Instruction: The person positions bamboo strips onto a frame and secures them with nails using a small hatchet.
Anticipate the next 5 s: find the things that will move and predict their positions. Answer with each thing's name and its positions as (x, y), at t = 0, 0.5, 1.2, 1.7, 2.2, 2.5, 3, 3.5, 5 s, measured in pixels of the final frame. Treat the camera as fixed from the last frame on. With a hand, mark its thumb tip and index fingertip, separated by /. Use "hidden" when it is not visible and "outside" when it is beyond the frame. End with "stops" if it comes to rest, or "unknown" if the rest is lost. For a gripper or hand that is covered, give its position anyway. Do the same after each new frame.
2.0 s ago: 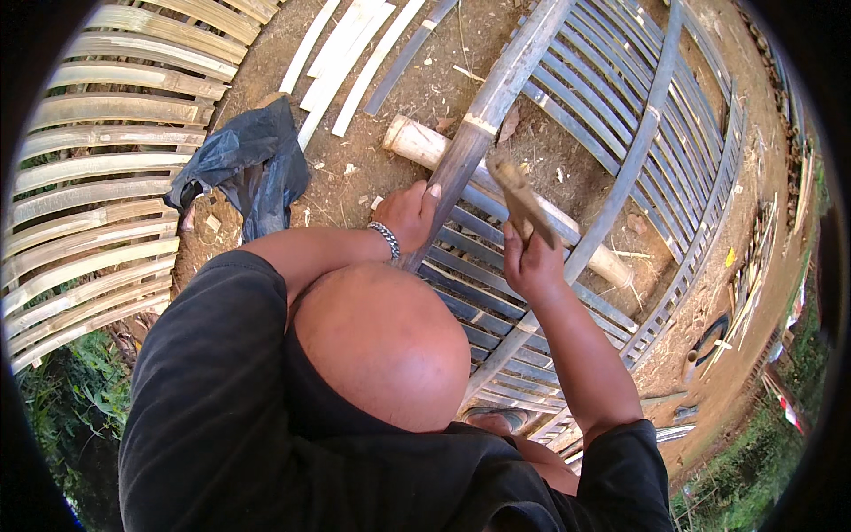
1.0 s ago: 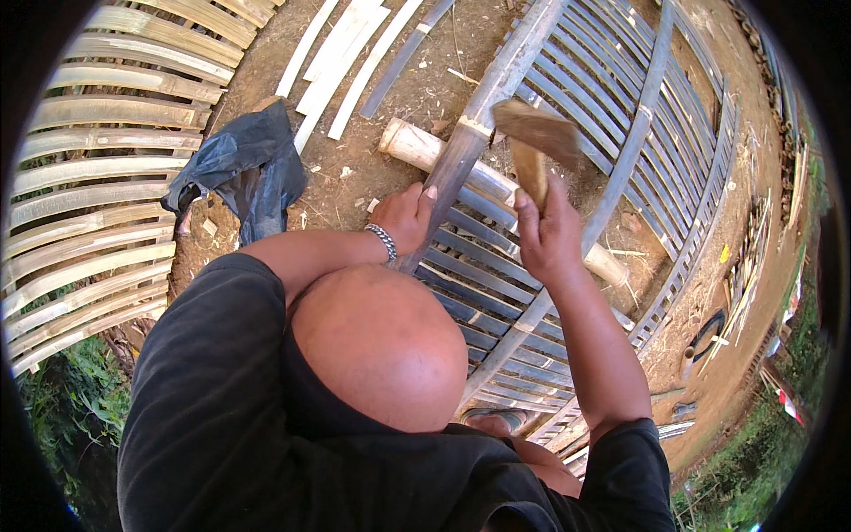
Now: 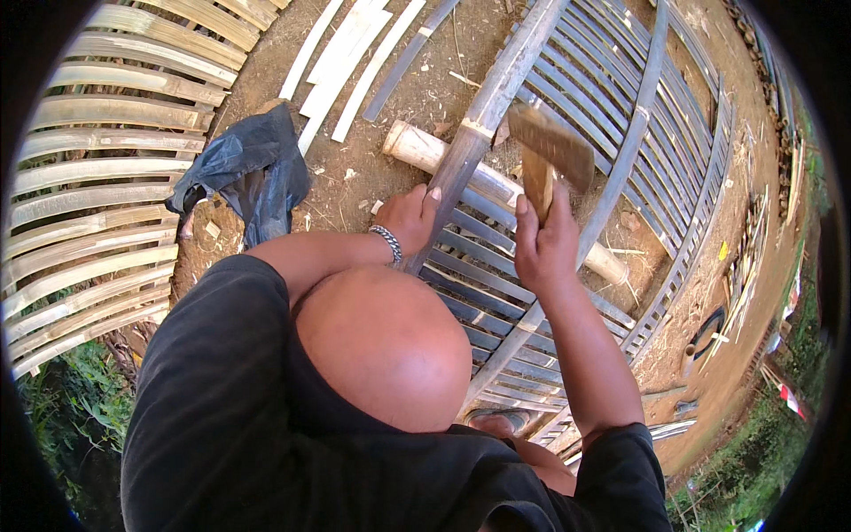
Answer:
small hatchet with wooden handle: (540, 178) (530, 158) (482, 143) (469, 146) (473, 139) (453, 160) (455, 162) (491, 151) (527, 190)
right hand: (520, 200)/(535, 175) (520, 194)/(530, 178) (466, 161)/(484, 160) (464, 169)/(476, 170) (467, 164)/(479, 161) (462, 176)/(473, 172) (461, 177)/(473, 173) (471, 172)/(481, 175) (517, 208)/(522, 207)

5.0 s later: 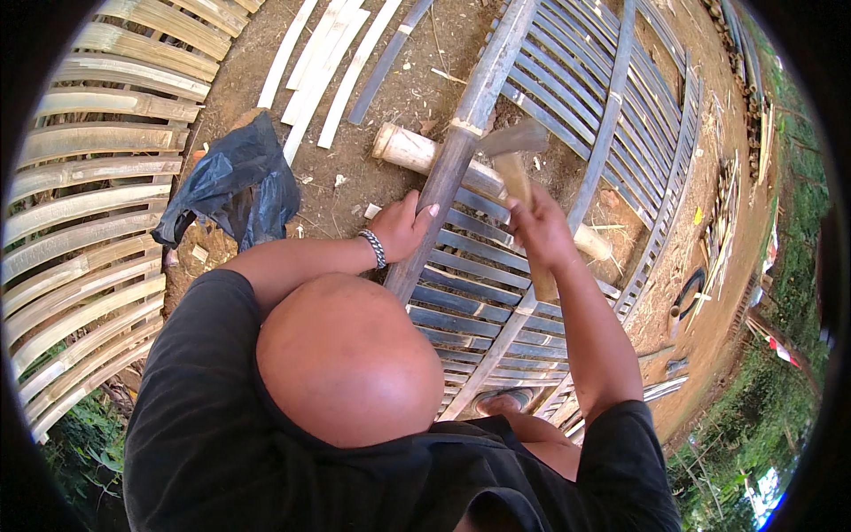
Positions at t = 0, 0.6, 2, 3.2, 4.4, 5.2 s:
small hatchet with wooden handle: (517, 184) (466, 210) (515, 241) (554, 136) (538, 239) (486, 251)
left hand: (435, 208)/(415, 206) (433, 228)/(416, 203) (454, 181)/(446, 171) (435, 228)/(408, 177) (449, 169)/(455, 156) (452, 172)/(453, 159)
right hand: (510, 201)/(513, 199) (472, 249)/(476, 204) (502, 246)/(501, 245) (554, 157)/(551, 125) (522, 262)/(545, 226) (476, 275)/(497, 239)

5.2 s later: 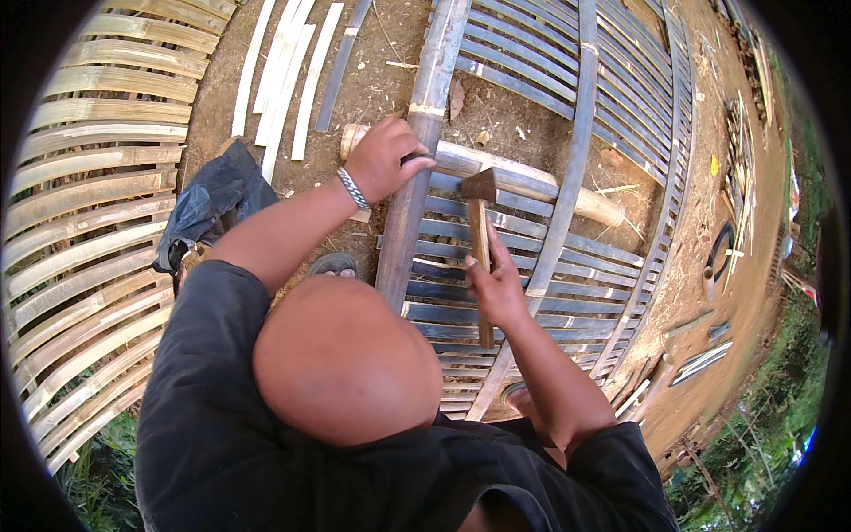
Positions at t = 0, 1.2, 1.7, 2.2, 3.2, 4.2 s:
small hatchet with wooden handle: (479, 233) (476, 235) (449, 183) (465, 187) (506, 219) (484, 213)
small metal nail: (414, 157) (406, 166) (277, 86) (312, 95) hidden hidden
left hand: (423, 157)/(421, 144) (416, 169)/(417, 154) (288, 86)/(287, 70) (326, 93)/(327, 78) (426, 152)/(420, 144) (402, 94)/(396, 102)
right hand: (472, 259)/(490, 218) (465, 250)/(476, 221) (486, 230)/(459, 180) (471, 220)/(466, 197) (497, 245)/(495, 228) (476, 236)/(478, 220)

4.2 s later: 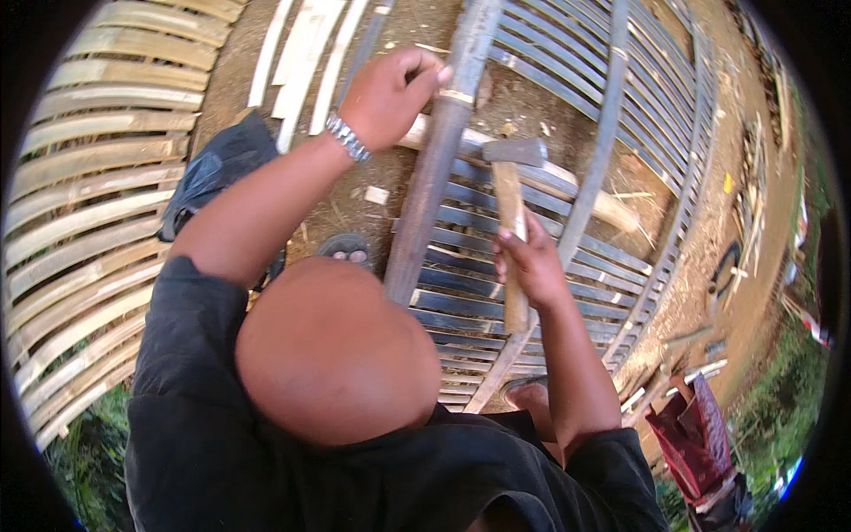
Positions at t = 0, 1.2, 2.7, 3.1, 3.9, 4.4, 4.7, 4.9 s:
small hatchet with wooden handle: (511, 207) (515, 214) (513, 225) (506, 222) (514, 221) (504, 229) stops
left hand: (444, 76)/(435, 84) (260, 147)/(253, 132) (444, 133)/(447, 125) (440, 137)/(442, 129) (239, 192)/(239, 190) (258, 153)/(252, 151) (247, 167)/(243, 152) (244, 157)/(243, 143)
right hand: (501, 229)/(503, 214) (502, 247)/(507, 220) (497, 258)/(503, 227) (491, 256)/(497, 222) (500, 256)/(506, 224) (491, 267)/(498, 231) stops

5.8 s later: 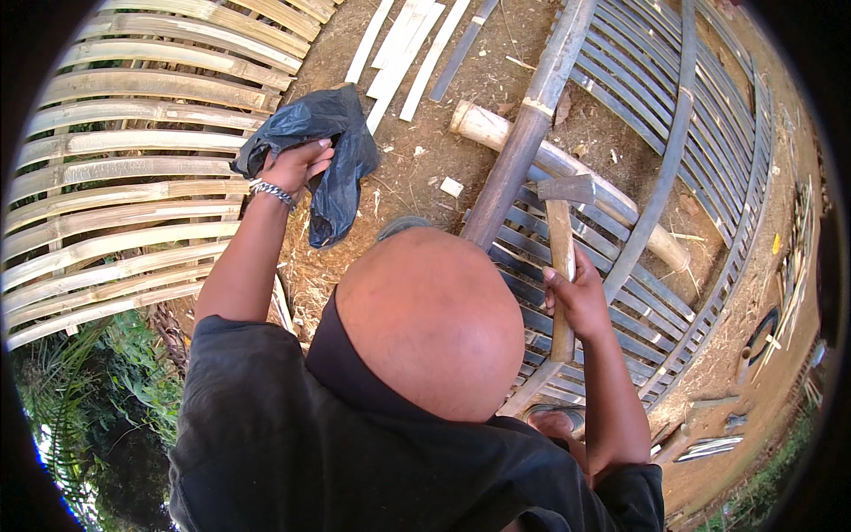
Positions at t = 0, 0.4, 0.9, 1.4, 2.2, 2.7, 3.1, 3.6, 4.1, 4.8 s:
small hatchet with wooden handle: (561, 239) (570, 245) (552, 240) (558, 243) (560, 236) (565, 250) (559, 238) (557, 217) (568, 200) (566, 189)
left hand: (321, 143)/(328, 140) (346, 121)/(335, 107) (320, 129)/(319, 110) (321, 138)/(323, 142) (423, 166)/(419, 168) (521, 142)/(520, 135) (517, 148)/(518, 143) (517, 145)/(519, 141) (518, 147)/(519, 141) (501, 171)/(488, 186)
right hand: (543, 271)/(555, 241) (553, 276)/(565, 245) (535, 274)/(547, 242) (540, 277)/(554, 244) (543, 267)/(550, 241) (545, 280)/(557, 249) (541, 271)/(555, 240) (545, 260)/(562, 221) (561, 235)/(576, 194) (563, 224)/(572, 185)

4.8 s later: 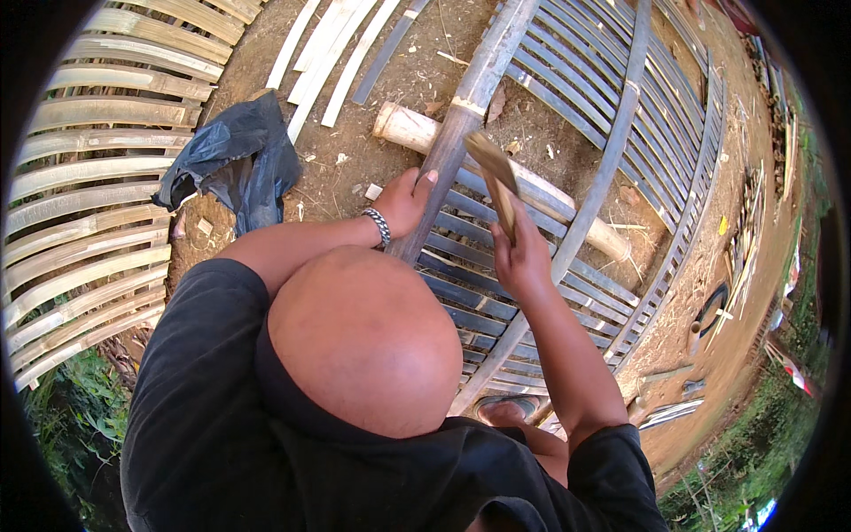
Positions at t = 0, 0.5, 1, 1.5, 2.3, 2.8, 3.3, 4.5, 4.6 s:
small hatchet with wooden handle: (500, 193) (500, 207) (506, 180) (516, 192) (543, 220) (540, 228) (542, 241) stops
left hand: (432, 174)/(419, 190) (438, 174)/(423, 192) (441, 172)/(426, 191) (434, 175)/(421, 191) (260, 180)/(260, 190) (252, 138)/(238, 121) (228, 133)/(221, 114) (223, 202)/(218, 198) (223, 211)/(219, 205)
right hand: (498, 228)/(507, 189) (500, 230)/(507, 196) (517, 216)/(518, 186) (509, 215)/(511, 181) (521, 246)/(530, 241) (519, 256)/(528, 248) (521, 268)/(528, 260) (520, 263)/(526, 252) (522, 262)/(527, 252)

